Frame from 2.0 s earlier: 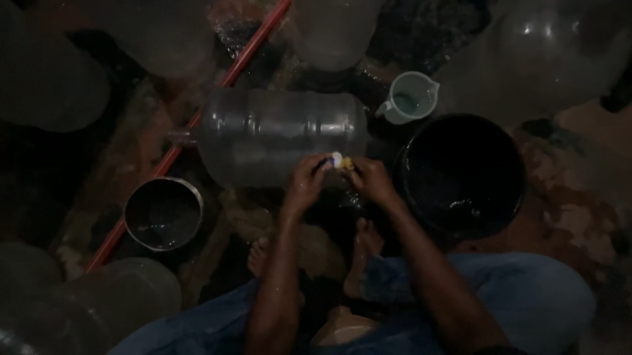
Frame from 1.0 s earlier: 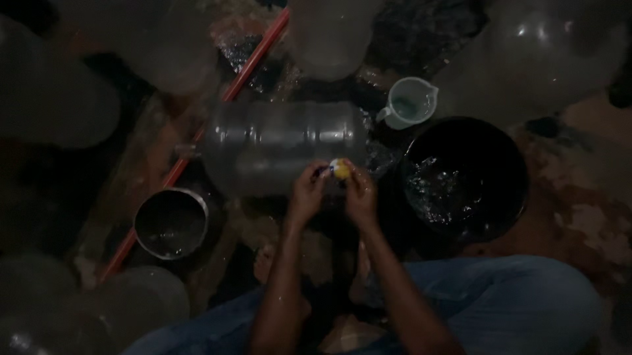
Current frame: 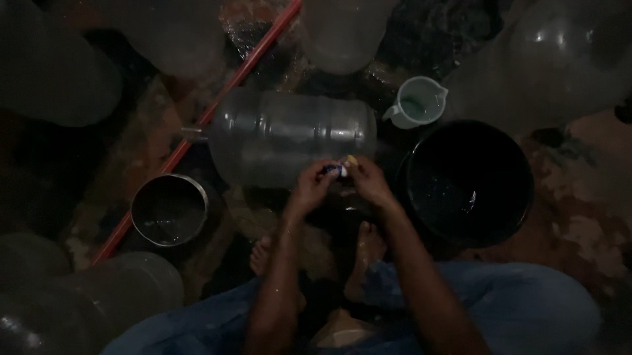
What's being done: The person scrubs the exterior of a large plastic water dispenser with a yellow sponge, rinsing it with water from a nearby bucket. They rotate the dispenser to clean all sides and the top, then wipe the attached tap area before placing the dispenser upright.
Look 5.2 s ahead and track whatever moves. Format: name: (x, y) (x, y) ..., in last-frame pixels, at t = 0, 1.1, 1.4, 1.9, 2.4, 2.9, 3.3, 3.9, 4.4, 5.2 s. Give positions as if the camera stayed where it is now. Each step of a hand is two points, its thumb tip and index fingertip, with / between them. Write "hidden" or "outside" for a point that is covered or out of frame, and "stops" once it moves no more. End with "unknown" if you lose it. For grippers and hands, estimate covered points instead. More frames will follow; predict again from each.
large clear plastic water dispenser with tap: (291, 139) (349, 153) (371, 130) (341, 129) (359, 138) (366, 154) (382, 165) (370, 165) (345, 147) (315, 121)
yellow sponge: (352, 162) (443, 140) (501, 115) (460, 157) (355, 65) (379, 53) (399, 61) (351, 110) (344, 132) (341, 146)
left hand: (335, 173)/(338, 164) (351, 142)/(346, 129) (308, 135)/(296, 129) (299, 163)/(300, 150) (313, 167)/(317, 162) (291, 128)/(295, 118) (316, 124)/(317, 127) (297, 117)/(302, 121) (262, 109)/(273, 108) (228, 117)/(227, 111)
right hand: (345, 163)/(341, 162) (447, 146)/(444, 129) (503, 122)/(496, 108) (491, 160)/(483, 150) (357, 90)/(340, 68) (356, 76)/(366, 53) (387, 58)/(380, 77) (358, 166)/(340, 108) (360, 161)/(341, 114) (458, 179)/(456, 180)

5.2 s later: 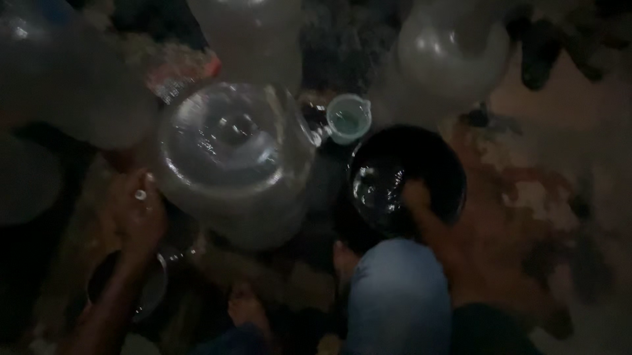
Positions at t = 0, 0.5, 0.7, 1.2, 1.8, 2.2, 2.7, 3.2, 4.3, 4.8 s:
large clear plastic water dispenser with tap: (240, 161) (263, 177) (273, 189) (263, 186) (253, 181) (257, 185) (257, 179) (237, 177) (237, 178) (236, 167)
yellow sponge: (252, 183) (249, 193) (232, 122) (240, 117) (257, 209) (223, 176) (238, 177) (307, 111) (320, 112) (367, 187)
left hand: (150, 176)/(149, 170) (182, 182)/(184, 168) (191, 190)/(194, 173) (170, 191)/(177, 181) (203, 185)/(171, 139) (202, 191)/(176, 139) (194, 186)/(169, 139) (172, 187)/(148, 142) (176, 189)/(155, 144) (178, 184)/(149, 141)
right hand: (397, 181)/(397, 182) (277, 215)/(237, 179) (241, 145)/(224, 112) (250, 132)/(235, 102) (283, 211)/(252, 181) (258, 249)/(219, 198) (278, 206)/(236, 204) (315, 106)/(307, 98) (319, 120)/(315, 113) (361, 176)/(360, 184)

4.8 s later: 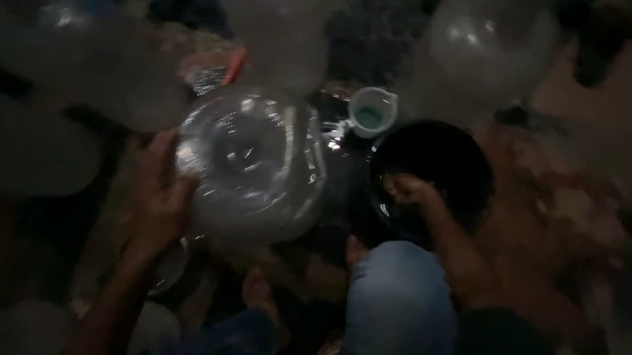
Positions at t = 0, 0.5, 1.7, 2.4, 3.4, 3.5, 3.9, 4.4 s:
large clear plastic water dispenser with tap: (252, 163) (271, 189) (260, 170) (245, 183) (258, 181) (258, 177) (257, 162) (234, 162)
yellow sponge: (391, 185) hidden (252, 84) (263, 92) hidden hidden hidden (255, 153)
left hand: (196, 177)/(172, 135) (219, 173)/(193, 138) (263, 340)/(249, 262) (243, 215)/(237, 146) (194, 160)/(195, 126) (196, 157)/(200, 124) (253, 210)/(238, 153) (245, 208)/(219, 157)
right hand: (386, 174)/(384, 182) (265, 186)/(242, 141) (267, 151)/(255, 91) (277, 149)/(263, 91) (305, 245)/(266, 194) (302, 193)/(275, 147) (281, 162)/(268, 126) (271, 209)/(257, 168)

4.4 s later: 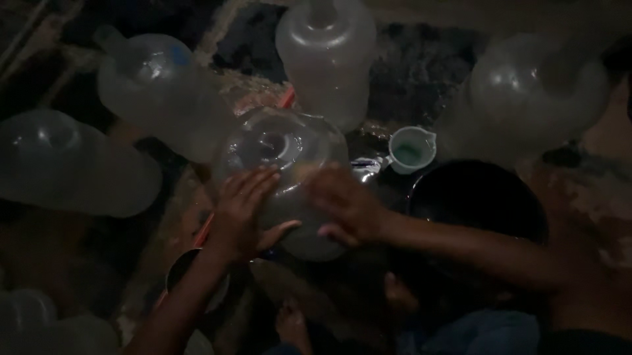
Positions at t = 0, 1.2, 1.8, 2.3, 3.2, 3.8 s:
large clear plastic water dispenser with tap: (286, 180) (284, 191) (292, 193) (299, 199) (290, 200) (293, 196)
yellow sponge: (305, 173) (314, 176) (327, 154) (342, 149) (337, 206) (363, 211)
left hand: (293, 223)/(275, 175) (272, 257)/(264, 190) (283, 260)/(301, 206) (291, 275)/(311, 226) (293, 269)/(293, 212) (291, 273)/(295, 217)
right hand: (317, 224)/(307, 185) (320, 184)/(312, 177) (336, 174)/(332, 164) (345, 147)/(346, 140) (344, 216)/(345, 206) (383, 206)/(368, 194)

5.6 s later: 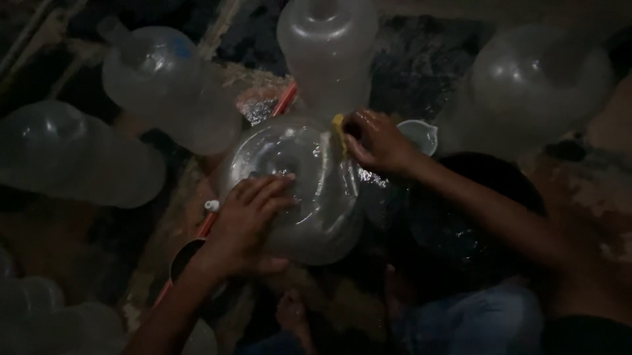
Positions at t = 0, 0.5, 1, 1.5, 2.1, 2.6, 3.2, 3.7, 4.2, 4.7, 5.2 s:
large clear plastic water dispenser with tap: (291, 189) (291, 184) (290, 184) (289, 184) (291, 184) (292, 185) (298, 185) (294, 186) (297, 190) (302, 179) (301, 180)
yellow sponge: (340, 130) (341, 146) (347, 175) (346, 189) (349, 152) (350, 160) (353, 152) (352, 177) (420, 182) (458, 185) (386, 158)
left hand: (282, 262)/(292, 201) (284, 259)/(293, 198) (284, 260)/(295, 199) (290, 253)/(296, 193) (286, 259)/(296, 199) (287, 260)/(299, 201) (292, 264)/(303, 202) (291, 263)/(299, 201) (290, 268)/(302, 210) (297, 260)/(307, 202) (295, 260)/(306, 194)
right hand: (344, 145)/(339, 134) (346, 153)/(340, 126) (354, 186)/(352, 177) (363, 193)/(344, 181) (374, 166)/(351, 156) (368, 185)/(346, 171) (367, 158)/(354, 149) (358, 178)/(342, 154) (358, 191)/(354, 180) (457, 185)/(457, 189) (403, 166)/(400, 158)

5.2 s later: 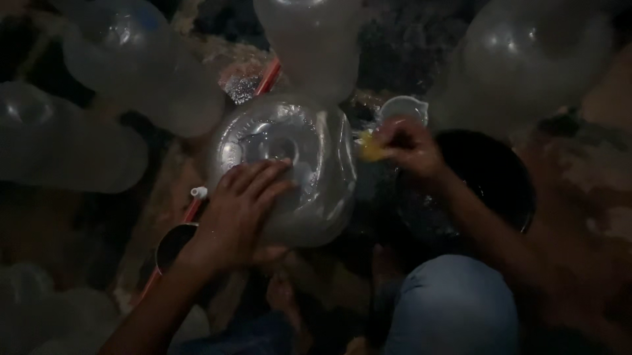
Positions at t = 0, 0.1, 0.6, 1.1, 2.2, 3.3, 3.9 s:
large clear plastic water dispenser with tap: (284, 170) (278, 177) (301, 186) (299, 186) (292, 181) (305, 179) (326, 179)
yellow sponge: (371, 147) (300, 177) (310, 110) (310, 101) hidden hidden (309, 99)
left hand: (280, 252)/(290, 184) (280, 260)/(296, 190) (304, 255)/(318, 218) (295, 253)/(313, 225) (289, 255)/(282, 210) (248, 203)/(240, 176) (280, 205)/(276, 191)
right hand: (388, 155)/(385, 147) (323, 181)/(316, 168) (309, 128)/(304, 94) (306, 110)/(309, 87) (358, 160)/(344, 150) (304, 146)/(303, 90) (300, 144)/(304, 92)

